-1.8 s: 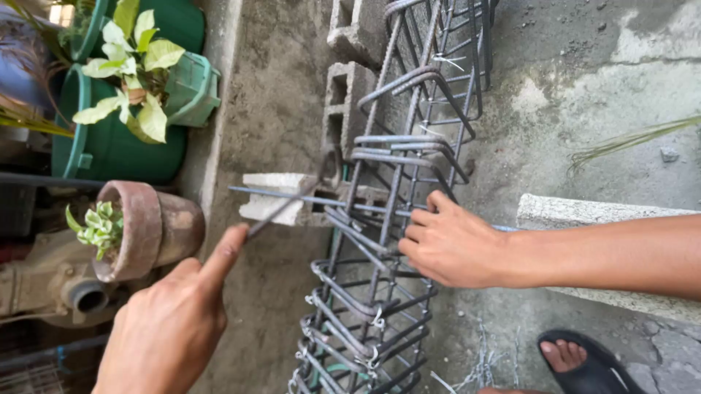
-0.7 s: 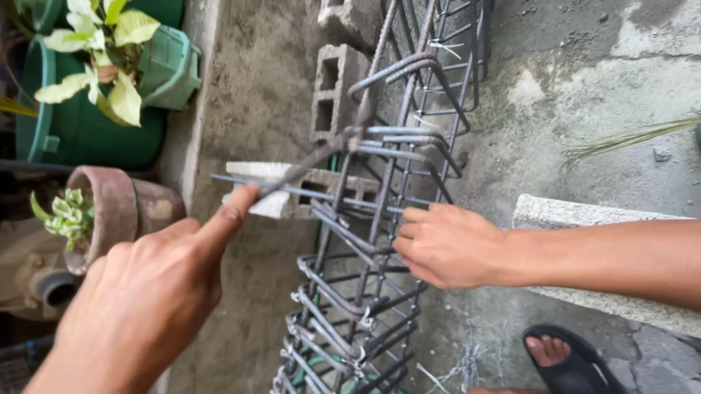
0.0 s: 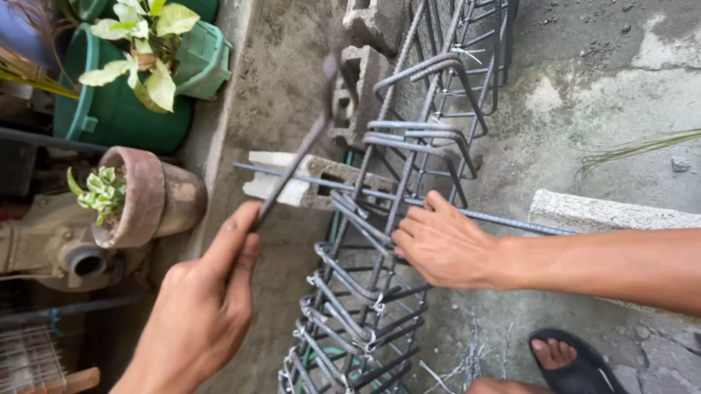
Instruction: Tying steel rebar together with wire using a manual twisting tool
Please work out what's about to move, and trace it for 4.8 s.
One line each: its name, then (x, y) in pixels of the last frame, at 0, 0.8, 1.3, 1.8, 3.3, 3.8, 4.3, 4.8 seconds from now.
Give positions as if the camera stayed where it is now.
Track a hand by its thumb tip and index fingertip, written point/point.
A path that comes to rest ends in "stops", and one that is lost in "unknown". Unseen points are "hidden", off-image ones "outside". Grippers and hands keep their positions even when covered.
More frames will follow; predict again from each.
steel twisting tool with loop handle: (294, 165) (285, 132) (292, 149) (301, 200) (298, 219) (301, 197) (320, 230) (316, 230)
left hand: (250, 256)/(257, 208) (240, 240)/(245, 187) (250, 248)/(259, 204) (261, 274)/(270, 231) (255, 285)/(264, 258) (253, 289)/(257, 244) (254, 307)/(268, 271) (252, 301)/(272, 254)
right hand: (394, 251)/(411, 247) (408, 234)/(414, 233) (411, 234)/(410, 230) (405, 232)/(411, 227) (403, 244)/(411, 238) (403, 238)/(412, 234) stops

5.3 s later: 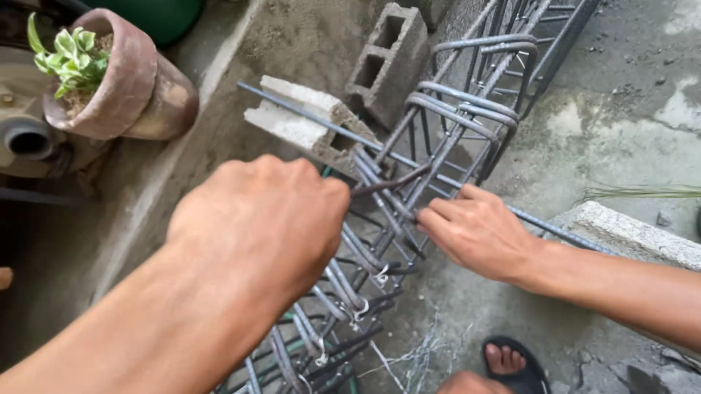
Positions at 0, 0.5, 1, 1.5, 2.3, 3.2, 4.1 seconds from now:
steel twisting tool with loop handle: (359, 193) (300, 285) (381, 365) (428, 356) hidden (309, 353) (309, 353)
left hand: (302, 218)/(280, 242) (255, 349)/(259, 313) outside outside/(411, 360) (373, 316)/(364, 257) (396, 260)/(384, 210) (407, 261)/(389, 215)
right hand: (423, 223)/(432, 221) (417, 233)/(436, 214) (441, 211)/(443, 202) (407, 194)/(423, 185) (413, 212)/(424, 195) (417, 199)/(424, 195) (406, 198)/(425, 198)

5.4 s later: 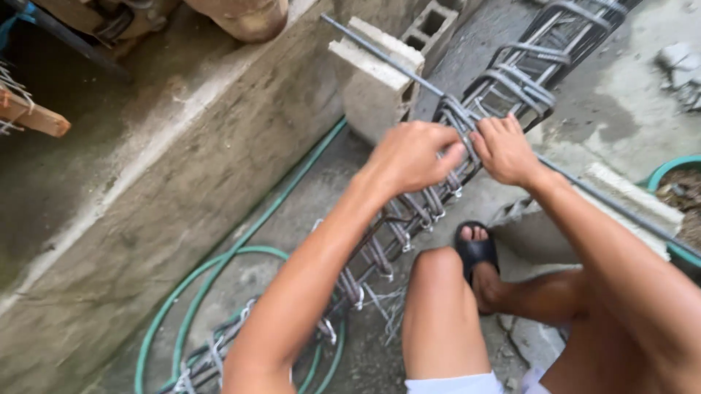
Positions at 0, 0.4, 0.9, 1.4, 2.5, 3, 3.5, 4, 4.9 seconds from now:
steel twisting tool with loop handle: (353, 257) (356, 257) (395, 263) (468, 193) (457, 196) (396, 173) (402, 191) (325, 279) (318, 263)
left hand: (455, 150)/(448, 155) (343, 291)/(332, 285) (378, 284)/(380, 270) (479, 255)/(473, 219) (463, 230)/(452, 207) (394, 203)/(385, 185) (404, 239)/(393, 226) (331, 314)/(323, 308) (465, 290)/(436, 285)
right hand: (470, 137)/(480, 132) (473, 137)/(484, 136) (448, 192)/(433, 178) (465, 208)/(459, 226) (480, 139)/(476, 124) (480, 141)/(477, 126) (469, 144)/(477, 106) (469, 144)/(471, 108) (464, 143)/(464, 128)

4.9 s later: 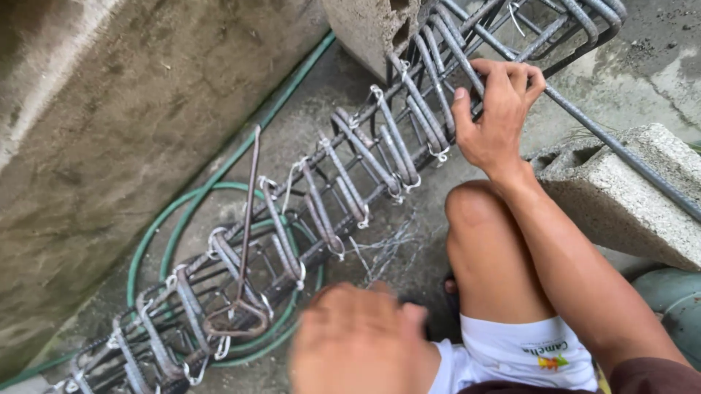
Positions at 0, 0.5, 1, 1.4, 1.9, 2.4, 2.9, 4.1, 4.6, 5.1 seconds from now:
folded tie wire: hidden hidden hidden (386, 260) (376, 270) (390, 255) (386, 241) (396, 238) (407, 245) (415, 256)
right hand: (464, 91)/(468, 67) (469, 92)/(479, 72) (447, 107)/(444, 87) (449, 93)/(449, 73) (471, 82)/(461, 71) (439, 115)/(444, 94) (451, 113)/(449, 88) (453, 117)/(452, 91) (414, 233)/(395, 217) (415, 254)/(404, 251)

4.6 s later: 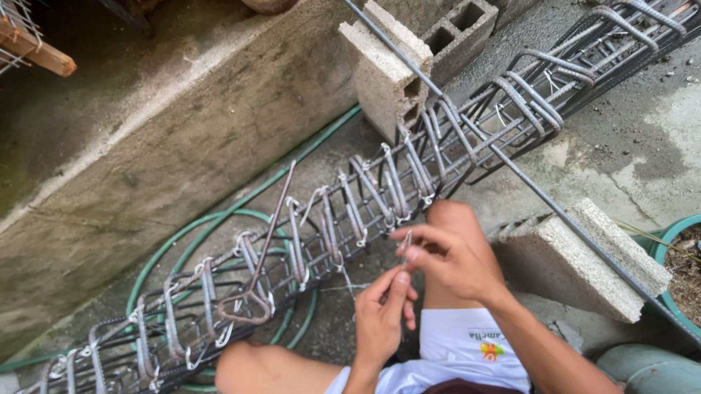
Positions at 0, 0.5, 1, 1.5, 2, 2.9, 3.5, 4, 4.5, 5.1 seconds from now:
folded tie wire: (405, 258) (411, 271) (414, 271) (422, 270) (439, 234) (444, 208) (445, 200) stops
left hand: (404, 279)/(414, 272) (404, 290)/(423, 300) (402, 308)/(418, 308) (416, 315)/(426, 318) (440, 277)/(453, 279) (444, 224)/(460, 226) (447, 219)/(461, 226) (450, 220)/(466, 228) (440, 219)/(454, 227) (443, 218)/(455, 225)
right hand: (412, 247)/(399, 235) (411, 269)/(402, 266) (425, 252)/(414, 246) (430, 247)/(422, 244) (453, 165)/(448, 147) (456, 167)/(452, 158) (450, 166)/(453, 157) (473, 159)/(470, 147) (476, 154)/(442, 197) (470, 148)/(438, 197)

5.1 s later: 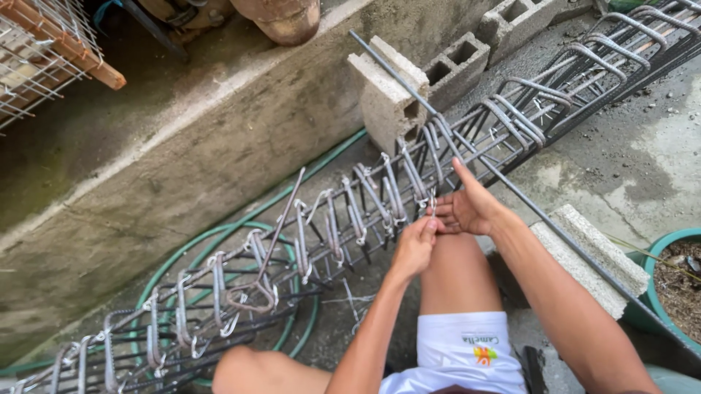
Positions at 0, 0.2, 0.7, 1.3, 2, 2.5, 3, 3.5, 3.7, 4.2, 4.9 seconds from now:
steel twisting tool with loop handle: (273, 244) (273, 244) (273, 244) (273, 239) (390, 264) (411, 256) (434, 268) (458, 277) (460, 273) (456, 278) (479, 265)
folded tie wire: (434, 206) (432, 203) (445, 223) (442, 225) (449, 220) (449, 219) (440, 185) stops
left hand: (432, 222)/(443, 230) (432, 222)/(443, 229) (393, 250)/(392, 248) (273, 256)/(266, 250) (383, 289)/(383, 260) (407, 281)/(405, 252) (433, 303)/(416, 263) (456, 308)/(460, 288) (460, 306)/(457, 287) (469, 317)/(456, 302) (505, 310)/(491, 325)
right hand: (455, 158)/(427, 203) (449, 160)/(426, 203) (450, 164)/(436, 198) (446, 172)/(444, 194) (447, 178)/(453, 202) (447, 179)/(451, 203) (447, 181)/(433, 205) (446, 180)/(441, 208) (449, 177)/(438, 207) (450, 178)/(436, 205) (450, 176)/(443, 207)

